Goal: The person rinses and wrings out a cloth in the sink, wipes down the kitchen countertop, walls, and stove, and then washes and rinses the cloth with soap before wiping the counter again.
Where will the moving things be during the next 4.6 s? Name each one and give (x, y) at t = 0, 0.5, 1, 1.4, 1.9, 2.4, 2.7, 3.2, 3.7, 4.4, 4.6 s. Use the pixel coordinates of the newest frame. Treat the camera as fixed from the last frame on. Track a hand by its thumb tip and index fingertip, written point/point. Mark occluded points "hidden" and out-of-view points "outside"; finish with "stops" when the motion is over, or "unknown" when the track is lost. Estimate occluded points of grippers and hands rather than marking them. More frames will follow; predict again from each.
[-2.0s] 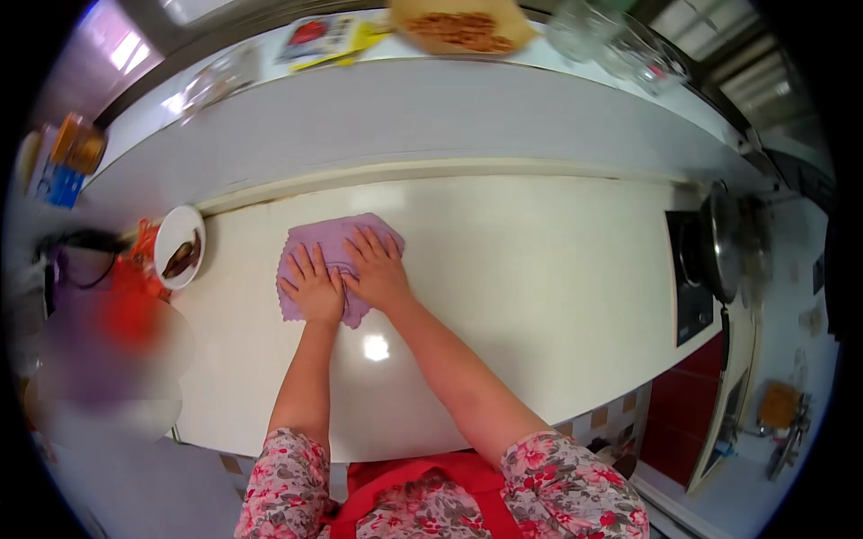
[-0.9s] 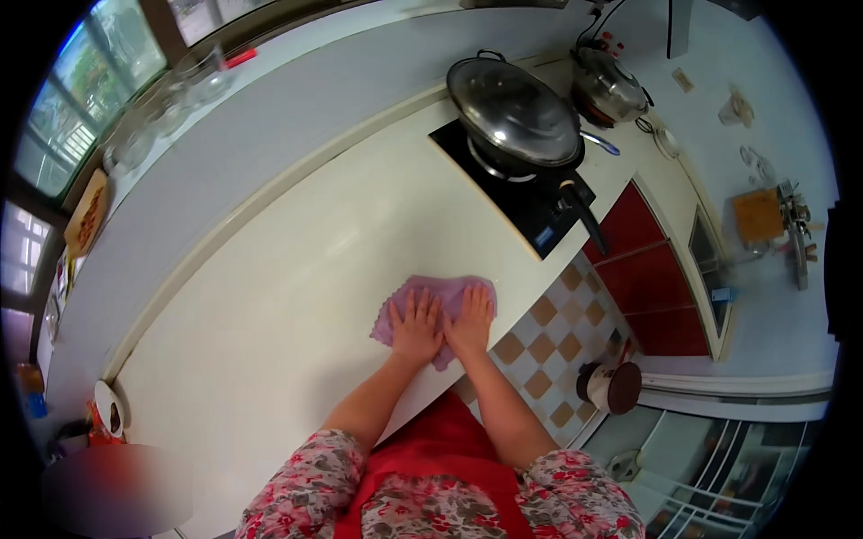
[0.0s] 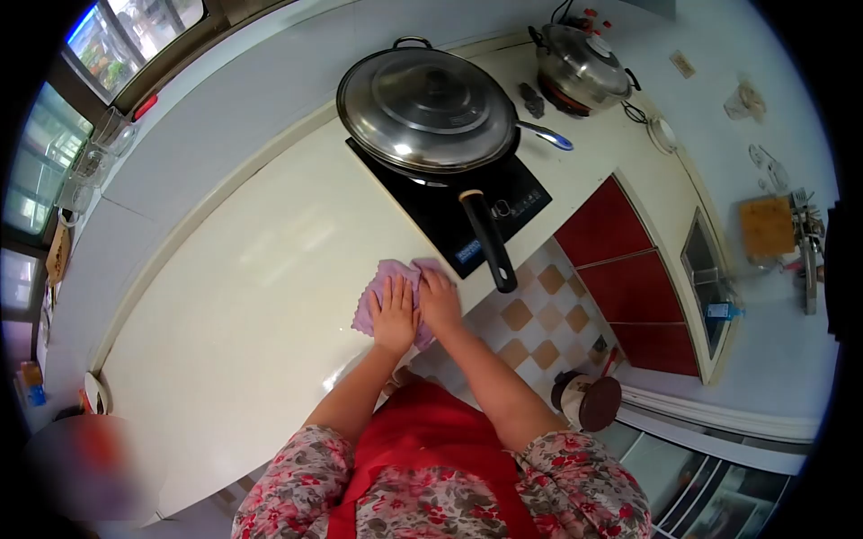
purple cloth: (402, 296) (440, 241) (455, 224) (491, 246) (499, 182) (517, 189) (537, 181) (543, 157) (567, 151) (593, 155) (593, 157)
steel wool scrubber: (531, 100) (531, 100) (531, 100) (531, 100) (531, 100) (531, 100) (531, 100) (531, 99) (619, 149) hidden hidden
left hand: (416, 309)/(406, 280) (454, 262)/(440, 233) (471, 245)/(460, 224) (516, 272)/(504, 246) (525, 197)/(507, 178) (548, 207)/(530, 184) (565, 203)/(546, 180) (574, 176)/(548, 155) (591, 169)/(570, 147) (613, 167)/(597, 149) (610, 174)/(596, 154)
right hand: (418, 292)/(420, 273) (456, 246)/(459, 217) (462, 244)/(462, 212) (507, 250)/(511, 223) (509, 175)/(504, 154) (531, 187)/(525, 163) (548, 181)/(543, 158) (544, 113)/(537, 106) (628, 162)/(627, 153) (699, 222)/(697, 221) (643, 171)/(640, 163)

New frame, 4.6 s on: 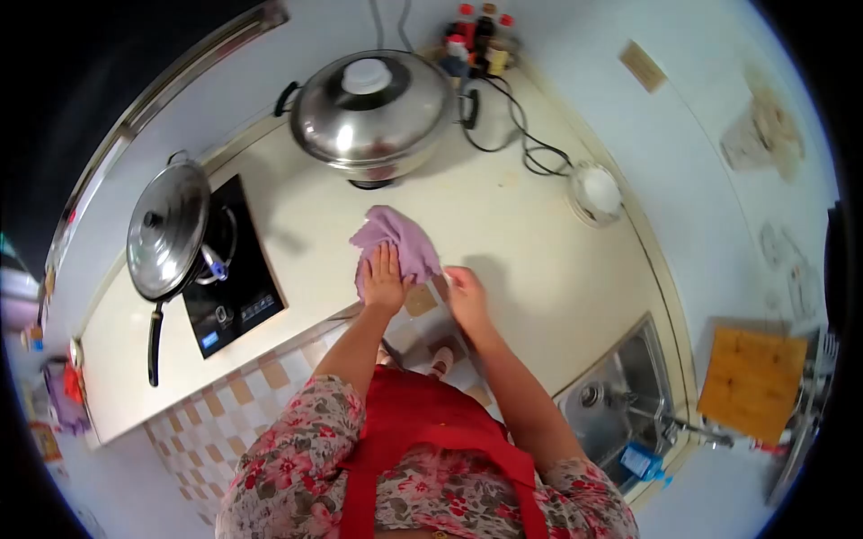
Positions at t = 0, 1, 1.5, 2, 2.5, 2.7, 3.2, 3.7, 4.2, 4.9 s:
purple cloth: (394, 248) (293, 203) (261, 214) (261, 214) (261, 214) (261, 214) (261, 214) (261, 214) (295, 175) (247, 179)
black range hood panel: (115, 54) (115, 54) (115, 54) (91, 51) hidden hidden hidden outside stops
left hand: (411, 276)/(391, 246) (294, 240)/(284, 226) (146, 199)/(120, 164) (130, 170)/(92, 153) (144, 99)/(116, 81) (139, 83)/(117, 64) (147, 64)/(123, 53) (197, 134)/(164, 121) (278, 218)/(256, 207) (262, 234)/(244, 223)
right hand: (451, 282)/(447, 269) (270, 211)/(275, 182) (163, 141)/(135, 108) (178, 109)/(158, 77) (187, 54)/(170, 24) (189, 34)/(173, 7) (186, 27)/outside (237, 173)/(225, 138) (280, 200)/(293, 168) (246, 207)/(238, 186)

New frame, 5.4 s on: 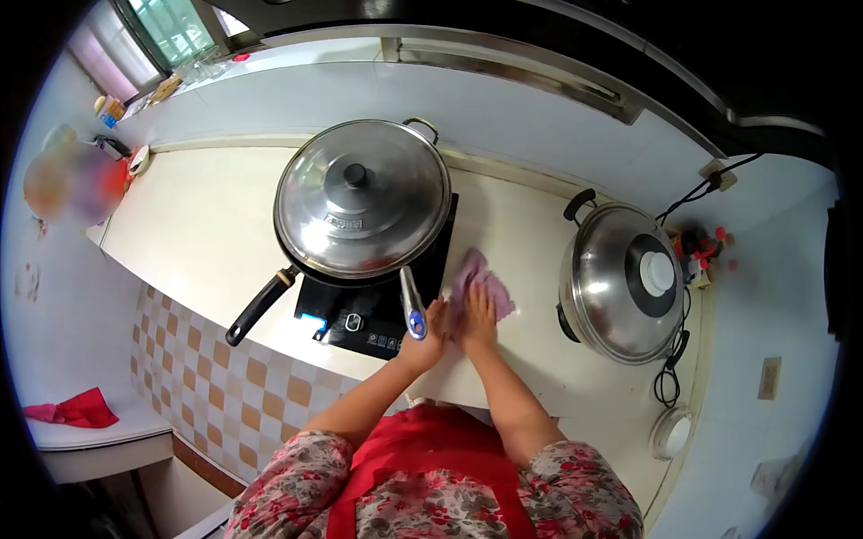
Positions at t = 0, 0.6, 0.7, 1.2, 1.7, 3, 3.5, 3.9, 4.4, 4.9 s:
purple cloth: (479, 288) (438, 289) (433, 307) (519, 290) (506, 300) (483, 369) (600, 385) stops
steel electric wok with white-knobbed lid: (623, 283) (623, 283) (623, 283) (623, 283) (623, 283) (623, 283) (623, 283) (623, 283) (610, 268) (561, 223)
left hand: (444, 335)/(445, 304) (405, 346)/(403, 319) (405, 340)/(404, 315) (454, 336)/(459, 309) (450, 336)/(458, 309) (481, 375)/(476, 351) (552, 379)/(554, 358) (566, 315)/(564, 309) (556, 291)/(553, 294) (517, 272)/(518, 283)
right hand: (457, 317)/(471, 287) (417, 306)/(423, 278) (410, 333)/(420, 303) (490, 300)/(513, 278) (481, 318)/(495, 291) (458, 386)/(462, 361) (580, 392)/(598, 372) (648, 377)/(647, 364) (648, 334)/(644, 330) (621, 272)/(615, 268)

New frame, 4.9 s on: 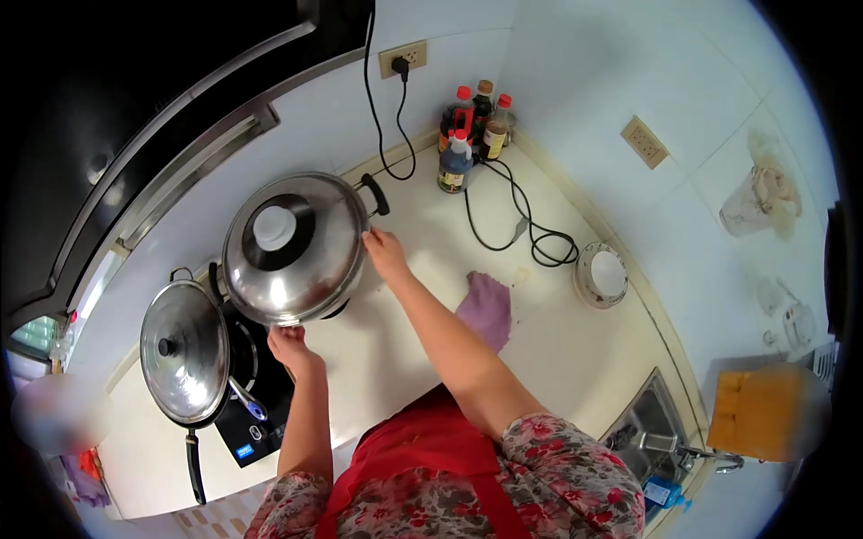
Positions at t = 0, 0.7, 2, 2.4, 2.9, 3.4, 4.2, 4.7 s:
black detachable power cord: (519, 222) (519, 222) (519, 222) (519, 222) (519, 222) (519, 222) (519, 222) (505, 205)
dark sauce jug with white handle: (454, 163) (454, 163) (433, 134) stops
slim red-capped bottle with yellow label: (496, 129) (496, 129) (496, 129) (496, 129) (502, 119) (498, 101) stops
small steel oil pot: hidden (512, 124) (526, 146) (533, 153) (533, 153) (533, 153) (533, 153) (523, 144)
left hand: (275, 323)/(282, 329) (470, 197)/(449, 181) (446, 151)/(412, 133) (445, 150)/(412, 135) (449, 148)/(419, 132) (452, 144)/(421, 133) (477, 165)/(468, 152) (471, 194)/(475, 180)
right hand: (368, 232)/(368, 231) (514, 199)/(516, 181) (539, 165)/(541, 164) (525, 165)/(533, 158) (499, 132)/(517, 127) (492, 128)/(502, 120) (495, 138)/(500, 130) (538, 155)/(541, 155)

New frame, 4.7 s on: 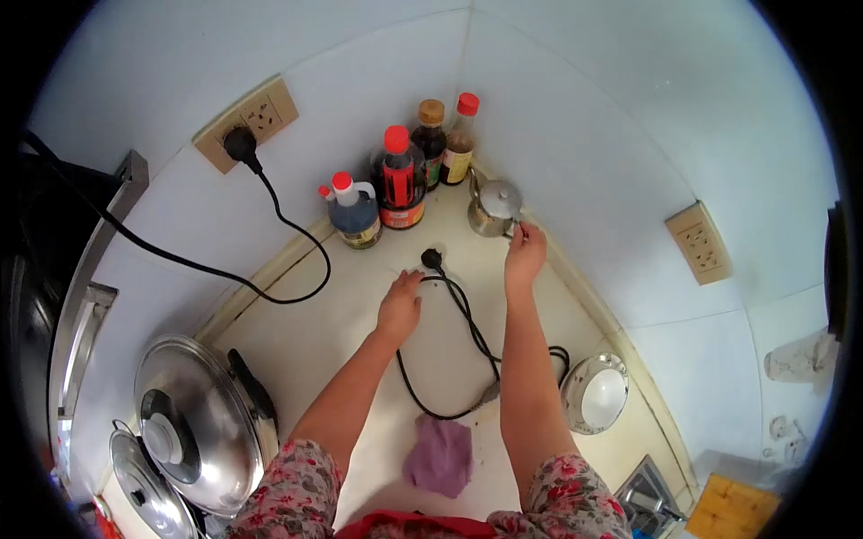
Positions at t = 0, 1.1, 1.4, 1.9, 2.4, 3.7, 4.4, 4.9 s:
purple cloth: (440, 455) (440, 455) (440, 455) (440, 455) (440, 455) (440, 455) (318, 460) (437, 410)
black detachable power cord: (461, 340) (470, 393) (468, 407) outside outside (274, 498) stops
small steel oil pot: (495, 208) (480, 199) stops
left hand: (416, 300)/(421, 275) (439, 394)/(443, 381) (461, 409)/(460, 389) (378, 516)/(384, 505) outside (265, 520)/(274, 527) (303, 512)/(297, 510) (336, 474)/(333, 467)
right hand: (518, 226)/(524, 223) (468, 388)/(484, 372) (465, 398)/(480, 392) outside outside (307, 521)/(302, 513) (300, 478)/(295, 452) (427, 430)/(438, 403)

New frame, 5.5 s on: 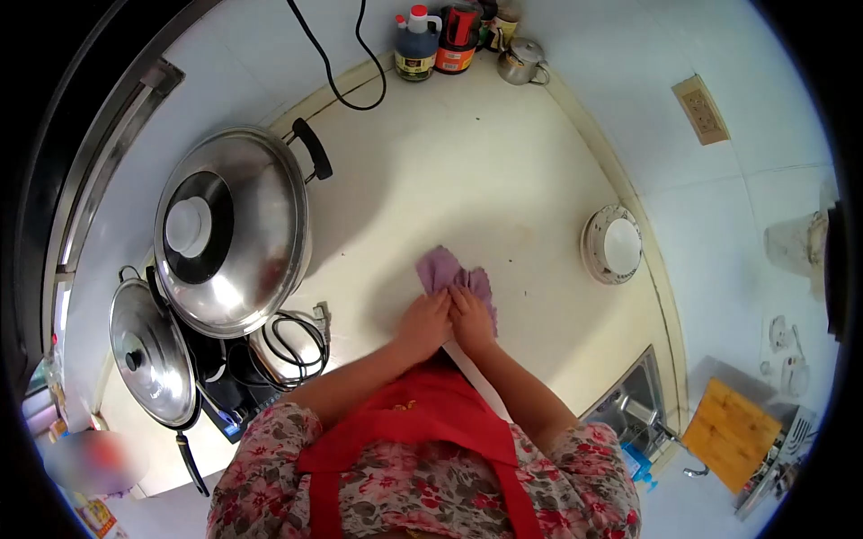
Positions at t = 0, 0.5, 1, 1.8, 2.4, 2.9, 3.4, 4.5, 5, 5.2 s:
purple cloth: (456, 284) (454, 274) (470, 226) (455, 242) (447, 250) (451, 272) (452, 260) (454, 290) (454, 267) (475, 243)
left hand: (448, 319)/(447, 293) (447, 296)/(448, 271) (405, 257)/(412, 231) (407, 327)/(417, 304) (409, 317)/(418, 296) (428, 300)/(436, 273) (438, 285)/(439, 259) (439, 321)/(441, 293) (436, 289)/(438, 259) (452, 265)/(455, 237)
right hand: (450, 310)/(448, 288) (451, 290)/(449, 273) (471, 253)/(466, 245) (455, 247)/(458, 248) (440, 266)/(443, 262) (440, 296)/(442, 284) (448, 283)/(450, 260) (455, 311)/(453, 290) (450, 297)/(451, 270) (467, 267)/(476, 234)

